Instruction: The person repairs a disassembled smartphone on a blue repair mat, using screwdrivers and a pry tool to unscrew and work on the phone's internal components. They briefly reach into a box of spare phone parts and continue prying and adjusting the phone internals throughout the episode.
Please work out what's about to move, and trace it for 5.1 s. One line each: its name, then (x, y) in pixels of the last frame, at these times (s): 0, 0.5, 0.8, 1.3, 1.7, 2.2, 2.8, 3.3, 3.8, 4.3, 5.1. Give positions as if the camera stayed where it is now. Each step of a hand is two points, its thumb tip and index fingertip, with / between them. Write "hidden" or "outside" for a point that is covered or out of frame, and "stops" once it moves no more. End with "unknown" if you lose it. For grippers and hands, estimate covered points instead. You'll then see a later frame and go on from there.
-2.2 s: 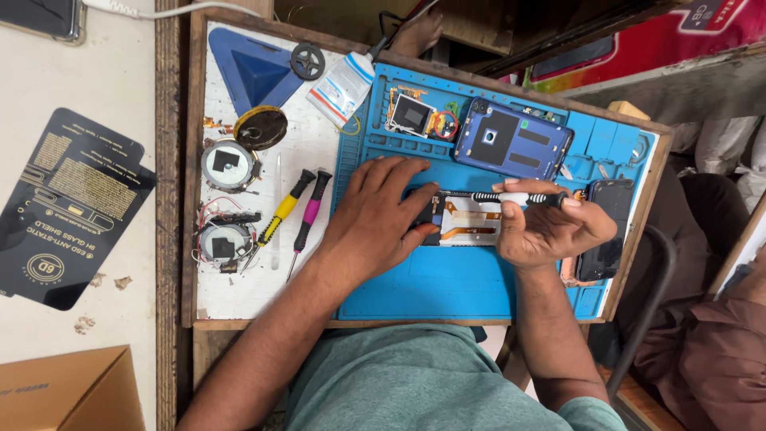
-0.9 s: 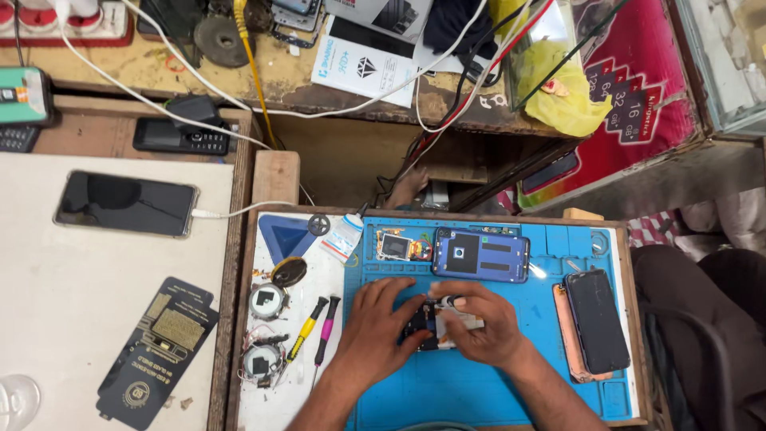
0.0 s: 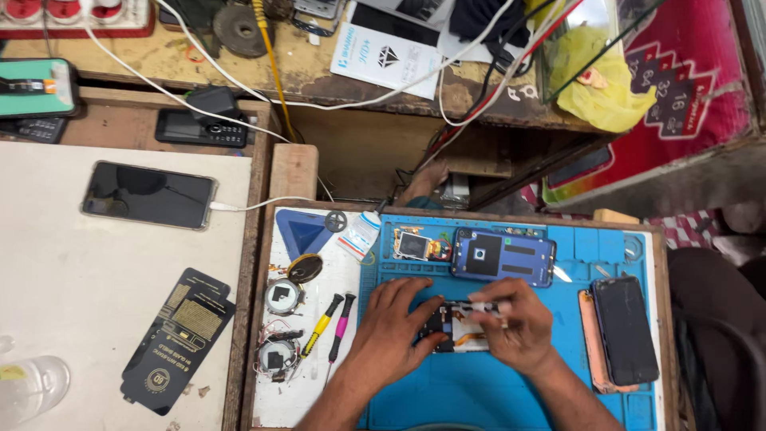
white and black precision screwdriver: (483, 306) (479, 307) (482, 307) (481, 311) (493, 314) (503, 324) (499, 321) (497, 314) (514, 328) (504, 314) (497, 318)
left hand: (441, 340)/(437, 301) (427, 325)/(400, 265) (400, 312)/(400, 264) (442, 315)/(434, 280) (452, 340)/(450, 308) (460, 338)/(449, 309) stops
right hand: (475, 319)/(501, 305) (476, 323)/(505, 307) (473, 320)/(495, 303) (467, 326)/(497, 310) (486, 327)/(528, 314) (499, 327)/(539, 326) (497, 331)/(538, 326) (492, 328)/(534, 316) (510, 328)/(551, 328) (501, 317)/(540, 315) (489, 325)/(533, 322)

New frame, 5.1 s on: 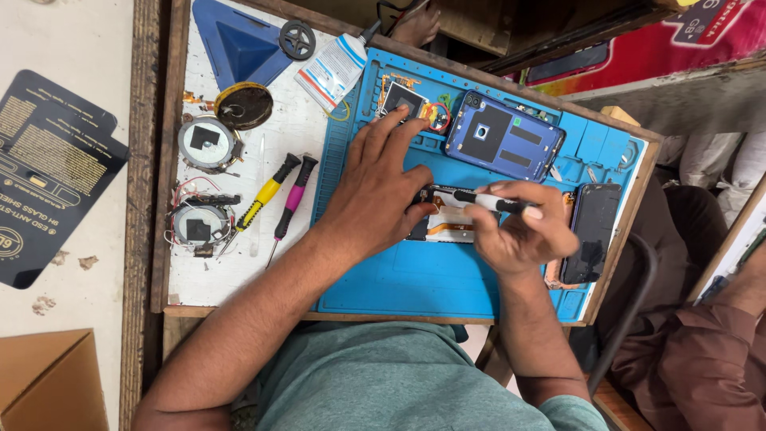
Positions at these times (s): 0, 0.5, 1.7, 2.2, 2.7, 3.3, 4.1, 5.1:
white and black precision screwdriver: (483, 201) (480, 201) (480, 194) (482, 196) (481, 198) (511, 206) (502, 219) (504, 207)
left hand: (430, 214)/(419, 191) (431, 213)/(420, 191) (430, 215)/(418, 192) (428, 213)/(418, 191) (431, 215)/(420, 192) (437, 219)/(426, 191) (397, 193)/(416, 174) (405, 167)/(409, 155)
right hand: (470, 208)/(530, 209) (478, 215)/(525, 208) (477, 204)/(528, 193) (465, 210)/(526, 193) (473, 208)/(528, 198) (506, 212)/(567, 213) (492, 226)/(552, 223) (494, 211)/(561, 213)

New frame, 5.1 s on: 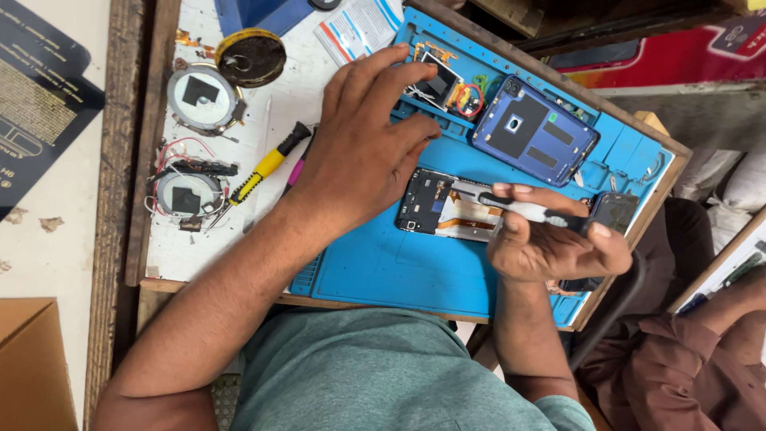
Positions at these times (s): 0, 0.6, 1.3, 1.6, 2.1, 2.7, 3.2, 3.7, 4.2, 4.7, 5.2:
white and black precision screwdriver: (524, 210) (498, 222) (484, 207) (479, 207) (467, 204) (480, 206) (481, 202) (499, 212) (507, 213) (497, 210) (495, 208)
left hand: (421, 151)/(427, 138) (426, 151)/(432, 134) (428, 159)/(434, 132) (428, 159)/(435, 131) (409, 192)/(464, 123) (401, 182)/(450, 126) (401, 181)/(450, 108) (399, 182)/(452, 120) (415, 193)/(469, 124) (415, 187)/(469, 122) (424, 189)/(465, 118)
right hand: (512, 212)/(586, 225) (483, 226)/(554, 233) (468, 215)/(536, 219) (462, 213)/(529, 216) (449, 210)/(512, 214) (463, 209)/(525, 208) (458, 208)/(523, 204) (485, 215)/(554, 224) (493, 213)/(569, 227) (483, 214)/(549, 225) (479, 213)/(544, 221)

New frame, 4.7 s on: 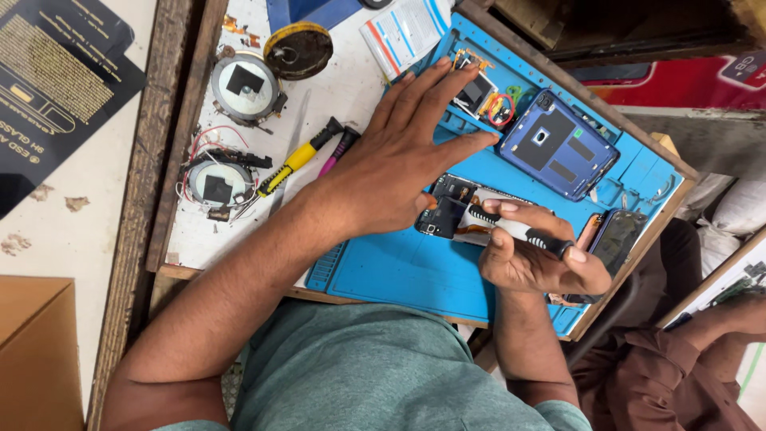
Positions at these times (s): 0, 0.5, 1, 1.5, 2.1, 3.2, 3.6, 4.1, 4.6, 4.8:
white and black precision screwdriver: (511, 227) (509, 226) (517, 229) (506, 222) (488, 230) (497, 227) (495, 226) (498, 226) (515, 229) (541, 229)
left hand: (429, 196)/(491, 139) (439, 200)/(488, 135) (431, 213)/(486, 141) (430, 215)/(486, 140) (427, 228)/(487, 142) (423, 225)/(489, 140) (422, 221)/(488, 141) (425, 228)/(486, 142) stops
right hand: (497, 230)/(562, 247) (493, 229)/(557, 243) (504, 229)/(571, 247) (494, 228)/(557, 240) (463, 241)/(532, 253) (472, 249)/(548, 252) (487, 237)/(548, 250) (487, 238)/(554, 242) (501, 235)/(568, 251) (529, 233)/(601, 252)

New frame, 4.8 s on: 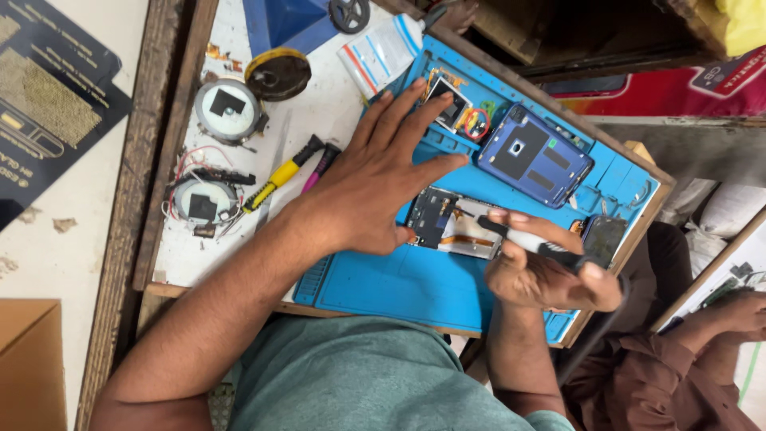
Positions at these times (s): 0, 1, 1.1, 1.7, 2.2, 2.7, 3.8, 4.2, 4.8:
white and black precision screwdriver: (521, 238) (531, 220) (531, 220) (530, 217) (529, 216) (515, 225) (479, 215) (475, 209) (469, 208)
left hand: (410, 241)/(461, 159) (409, 240)/(457, 162) (410, 240)/(457, 162) (409, 241)/(456, 162) (409, 241)/(456, 162) (411, 241)/(456, 162) (427, 204)/(461, 158) stops
right hand: (510, 242)/(578, 258) (519, 224)/(589, 234) (518, 222)/(588, 233) (519, 219)/(588, 231) (515, 219)/(581, 229) (492, 231)/(560, 244) (444, 216)/(506, 220) (441, 216)/(502, 215) (452, 220)/(496, 217)

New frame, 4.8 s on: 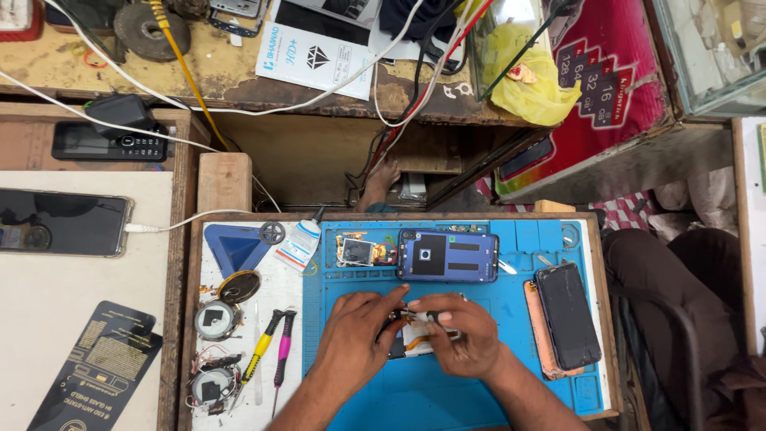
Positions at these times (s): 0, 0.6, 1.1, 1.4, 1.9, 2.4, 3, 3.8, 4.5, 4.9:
white and black precision screwdriver: (423, 316) (418, 313) (424, 308) (444, 314) (451, 305) (451, 308) (450, 314) (439, 317) stops
left hand: (400, 325)/(405, 287) (400, 326)/(402, 293) (402, 325)/(408, 291) (406, 337)/(411, 300) (414, 339)/(412, 298) (415, 339)/(414, 300) (415, 337)/(416, 297) (417, 337)/(419, 299) (415, 335)/(414, 289) (406, 335)/(411, 292)
right hand: (420, 330)/(439, 315) (409, 336)/(433, 313) (414, 332)/(444, 303) (437, 327)/(476, 311) (437, 318)/(481, 293) (441, 326)/(483, 305) (449, 324)/(483, 313) (440, 334)/(474, 319) (436, 325)/(472, 322) (431, 331)/(462, 325)

